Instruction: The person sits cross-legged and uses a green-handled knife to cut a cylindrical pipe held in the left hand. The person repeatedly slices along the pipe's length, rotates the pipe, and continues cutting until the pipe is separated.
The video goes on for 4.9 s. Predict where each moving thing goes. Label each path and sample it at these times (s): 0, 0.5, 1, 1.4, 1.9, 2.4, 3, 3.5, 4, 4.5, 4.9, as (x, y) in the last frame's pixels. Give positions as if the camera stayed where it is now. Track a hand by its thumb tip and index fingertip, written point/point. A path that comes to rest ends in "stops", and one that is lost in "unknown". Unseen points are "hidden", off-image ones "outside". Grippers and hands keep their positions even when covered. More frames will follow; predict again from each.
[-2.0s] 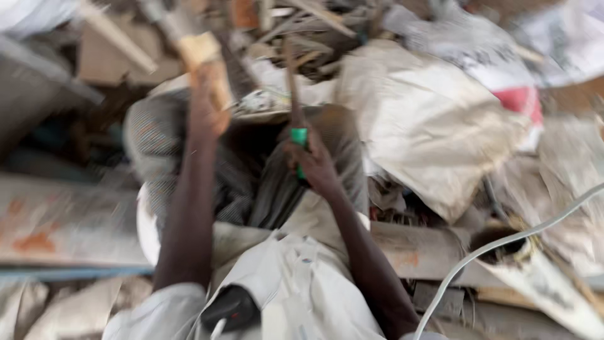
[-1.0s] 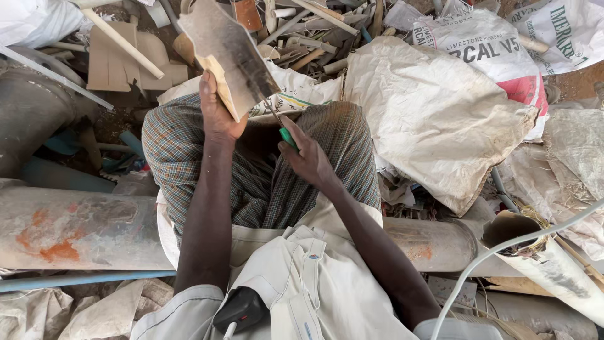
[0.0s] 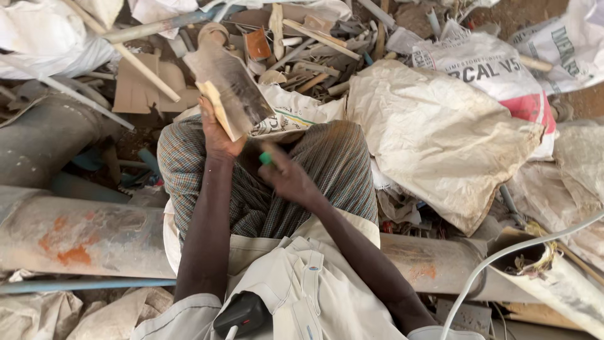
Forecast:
green-handled knife: (258, 147) (263, 139) (261, 141) (273, 133) (257, 156) (274, 133) (271, 131) (258, 151) (277, 130) (265, 143) (265, 147)
curved cream pipe piece with dark stained interior: (229, 87) (237, 94) (231, 93) (239, 90) (229, 87) (241, 90) (233, 85) (235, 86) (241, 83) (244, 87) (237, 90)
left hand: (202, 104)/(226, 88) (209, 99)/(226, 90) (210, 101)/(230, 91) (210, 102)/(232, 91) (198, 96)/(227, 78) (206, 98)/(231, 83) (204, 99)/(227, 82) (207, 97)/(231, 82) (209, 94)/(233, 81) (218, 94)/(234, 79) (217, 96)/(234, 81)
right hand: (258, 168)/(264, 140) (262, 159)/(268, 134) (262, 158)/(264, 133) (269, 163)/(273, 139) (270, 169)/(271, 147) (272, 160)/(276, 137) (271, 156)/(276, 135) (272, 165)/(273, 144) (280, 152)/(277, 143) (277, 152)/(278, 134) (282, 154)/(282, 139)

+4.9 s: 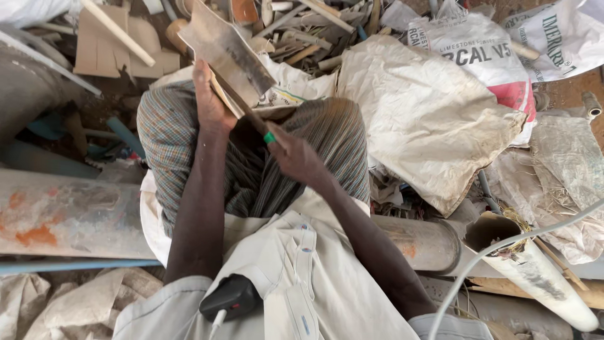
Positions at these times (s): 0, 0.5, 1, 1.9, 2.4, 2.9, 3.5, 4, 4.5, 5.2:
green-handled knife: (258, 123) (280, 102) (256, 121) (275, 109) (264, 121) (269, 119) (276, 109) (262, 126) (273, 128) (273, 122)
left hand: (204, 63)/(223, 46) (210, 63)/(213, 45) (217, 64)/(208, 42) (215, 59)/(208, 44) (217, 60)/(198, 46) (219, 65)/(210, 46) (220, 64)/(200, 48) (215, 65)/(211, 47) (207, 63)/(214, 46) (202, 62)/(212, 44)
right hand: (277, 131)/(277, 114) (283, 127)/(283, 106) (273, 134)/(269, 109) (280, 137)/(281, 116) (275, 141)/(273, 116) (274, 139)/(275, 115) (276, 137)/(278, 113) (274, 147)/(274, 122) (282, 152)/(282, 131) (283, 146)/(280, 127)

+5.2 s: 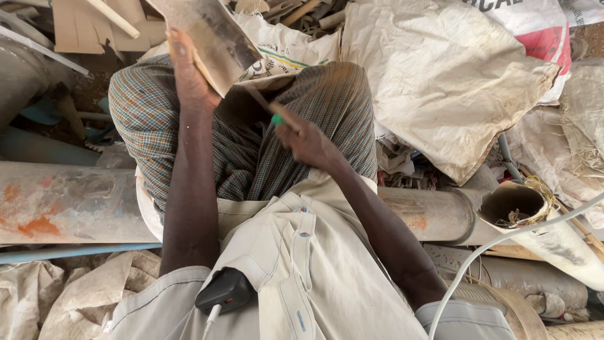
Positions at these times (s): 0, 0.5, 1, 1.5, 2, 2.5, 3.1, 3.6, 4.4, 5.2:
green-handled knife: (264, 104) (259, 114) (273, 104) (256, 116) (266, 106) (262, 107) (257, 116) (267, 105) (257, 123) (276, 109)
curved cream pipe piece with dark stained interior: (210, 36) (212, 36) (215, 40) (208, 39) (215, 39) (210, 40) (212, 42) (216, 43) (214, 45) (217, 48)
left hand: (180, 42)/(192, 20) (183, 43)/(188, 18) (191, 45)/(183, 21) (183, 44)/(186, 20) (183, 43)/(185, 19) (185, 45)/(182, 25) (185, 44)/(186, 19) (183, 47)/(182, 27) (173, 49)/(183, 26) (171, 51)/(186, 25)

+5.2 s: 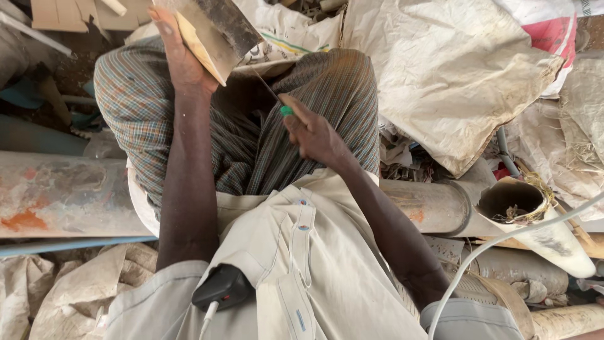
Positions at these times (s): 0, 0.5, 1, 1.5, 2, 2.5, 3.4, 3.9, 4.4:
green-handled knife: (275, 95) (259, 112) (276, 97) (257, 113) (272, 93) (263, 113) (282, 97) (274, 112) (276, 115)
right hand: (281, 123)/(279, 99) (277, 124)/(275, 102) (281, 123)/(278, 100) (275, 126)/(271, 103) (278, 120)/(276, 95) (279, 128)/(278, 106) (287, 120)/(287, 94) (291, 129)/(288, 106) (292, 137)/(290, 115)

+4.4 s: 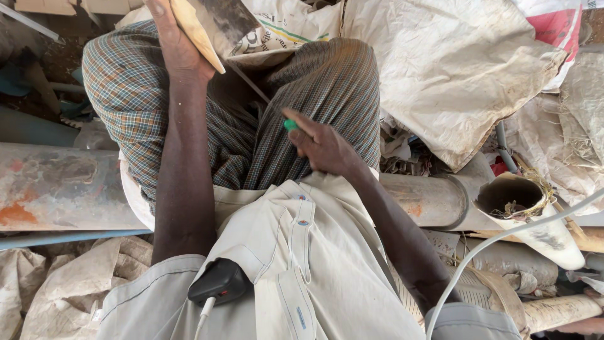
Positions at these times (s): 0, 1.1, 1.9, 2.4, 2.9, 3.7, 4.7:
green-handled knife: (275, 108) (275, 112) (268, 104) (282, 117) (281, 101) (278, 101) (279, 107)
curved cream pipe piece with dark stained interior: (210, 19) (206, 17) (215, 17) (167, 21) outside outside (22, 207)
left hand: (155, 15)/outside (153, 4)/outside (160, 8)/outside (95, 11)/outside outside outside (73, 211)/(14, 235)

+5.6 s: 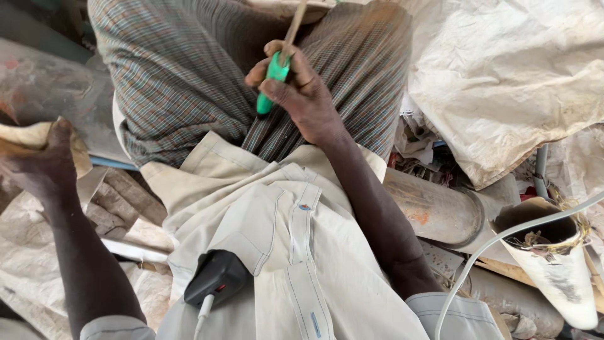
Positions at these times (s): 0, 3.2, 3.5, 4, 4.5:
green-handled knife: (288, 42) (184, 133) (224, 137) (371, 43) (289, 83)
curved cream pipe piece with dark stained interior: (38, 140) hidden hidden outside outside
left hand: (64, 140)/(3, 139) (74, 100)/(78, 90) (57, 115)/(64, 104) (3, 77)/(26, 43) outside
right hand: (268, 79)/(266, 46) (200, 197)/(191, 166) (228, 163)/(214, 134) (353, 77)/(352, 46) (293, 108)/(298, 73)

